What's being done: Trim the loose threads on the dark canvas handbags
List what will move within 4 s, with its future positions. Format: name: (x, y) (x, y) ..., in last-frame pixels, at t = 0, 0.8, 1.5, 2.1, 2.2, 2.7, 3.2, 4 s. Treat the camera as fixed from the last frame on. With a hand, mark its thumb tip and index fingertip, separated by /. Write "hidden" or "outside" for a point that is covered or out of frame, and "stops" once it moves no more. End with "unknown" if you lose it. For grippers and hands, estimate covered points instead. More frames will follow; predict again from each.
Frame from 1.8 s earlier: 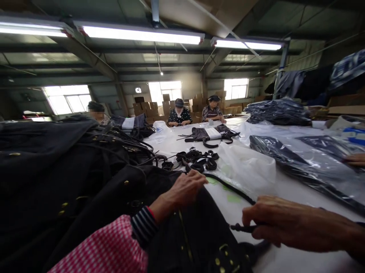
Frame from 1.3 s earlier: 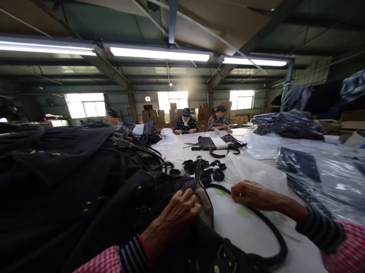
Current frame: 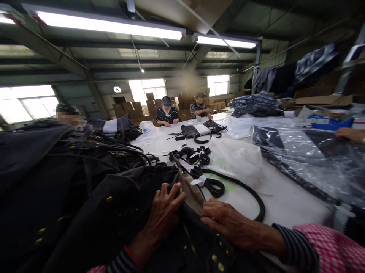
dark canvas handbag with tan lining: (177, 235) (167, 204) (169, 203) (164, 211) (161, 215) (161, 218) (155, 218) (166, 236)
small light green tag: hidden hidden (231, 182) (196, 186) (194, 188) (191, 196) (201, 120) hidden
left hand: (170, 205)/(184, 199) (172, 206)/(187, 199) (174, 199)/(188, 191) (214, 222)/(214, 192) (214, 224)/(212, 198) (197, 221)/(187, 213) (191, 225)/(190, 206) (189, 220)/(177, 218)
right hand: (202, 219)/(208, 230) (231, 188)/(226, 191) (233, 185)/(230, 184) (194, 182)/(198, 185) (194, 184)/(196, 187) (192, 193)/(192, 197) (198, 119)/(202, 109) (189, 192)/(189, 194)

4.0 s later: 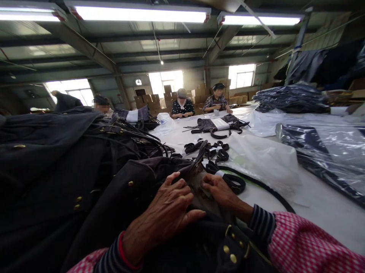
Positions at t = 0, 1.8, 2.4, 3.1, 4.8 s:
dark canvas handbag with tan lining: (180, 224) (171, 221) (170, 215) (170, 217) (168, 206)
left hand: (204, 213)/(191, 209) (203, 203)/(193, 200) (201, 206)/(197, 204) (205, 224)/(200, 198) (197, 196)/(194, 198)

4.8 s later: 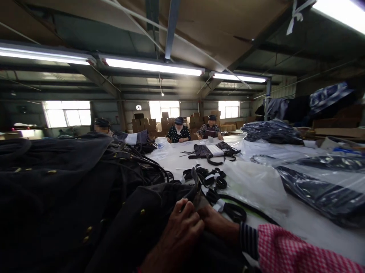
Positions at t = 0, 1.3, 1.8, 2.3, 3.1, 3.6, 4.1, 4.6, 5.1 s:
dark canvas handbag with tan lining: (174, 241) hidden (173, 212) (174, 219) (195, 263) (189, 261) (196, 265) (195, 260) (195, 259)
coiled black strap with white band: (228, 208) (228, 208) (228, 208) (228, 208) (228, 208) (221, 203) (235, 236) (224, 206) (220, 194)

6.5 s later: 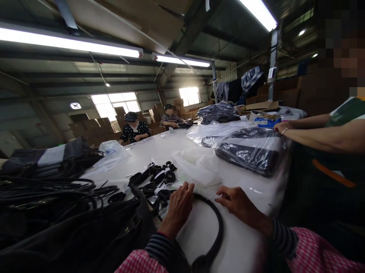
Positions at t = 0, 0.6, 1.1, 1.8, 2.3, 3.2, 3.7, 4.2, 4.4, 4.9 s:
dark canvas handbag with tan lining: (111, 246) (111, 246) outside outside (123, 264) (111, 243) outside outside outside outside
left hand: (189, 195)/(194, 188) (185, 200)/(193, 189) (129, 255)/(139, 241) (147, 213)/(146, 216) (142, 191)/(137, 197) (131, 178)/(127, 186) (128, 183)/(128, 181) (148, 247)/(139, 258) (123, 266)/(121, 272) (133, 261)/(129, 270)

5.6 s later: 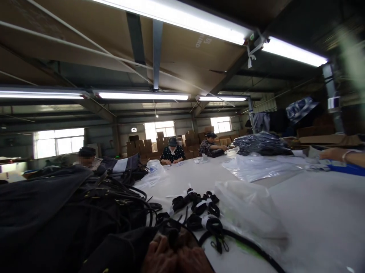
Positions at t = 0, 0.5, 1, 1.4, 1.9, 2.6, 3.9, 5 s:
dark canvas handbag with tan lining: (157, 256) (153, 260) (159, 270) outside outside outside outside (165, 258)
right hand: (178, 262)/(177, 266) (186, 265)/(184, 261) (192, 229)/(185, 222) (212, 238)/(209, 231) (245, 249)/(228, 236) (227, 271)/outside outside (180, 260)/(178, 255)

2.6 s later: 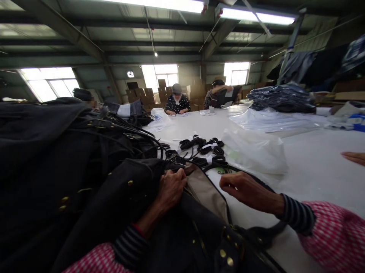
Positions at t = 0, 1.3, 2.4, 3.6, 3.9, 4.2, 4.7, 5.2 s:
dark canvas handbag with tan lining: (174, 220) (178, 211) (173, 177) (179, 211) (178, 210) (180, 215) (180, 218) (180, 213)
coiled black strap with white band: (211, 161) (211, 161) (211, 161) (211, 161) (208, 160) (218, 156) (218, 183) (219, 184)
right hand: (225, 187)/(225, 195) (194, 190)/(198, 192) (186, 179)/(183, 176) (194, 175)/(195, 175) (209, 162)/(203, 159) (213, 155)/(210, 146) (214, 188)/(213, 187) (206, 174)/(204, 173)

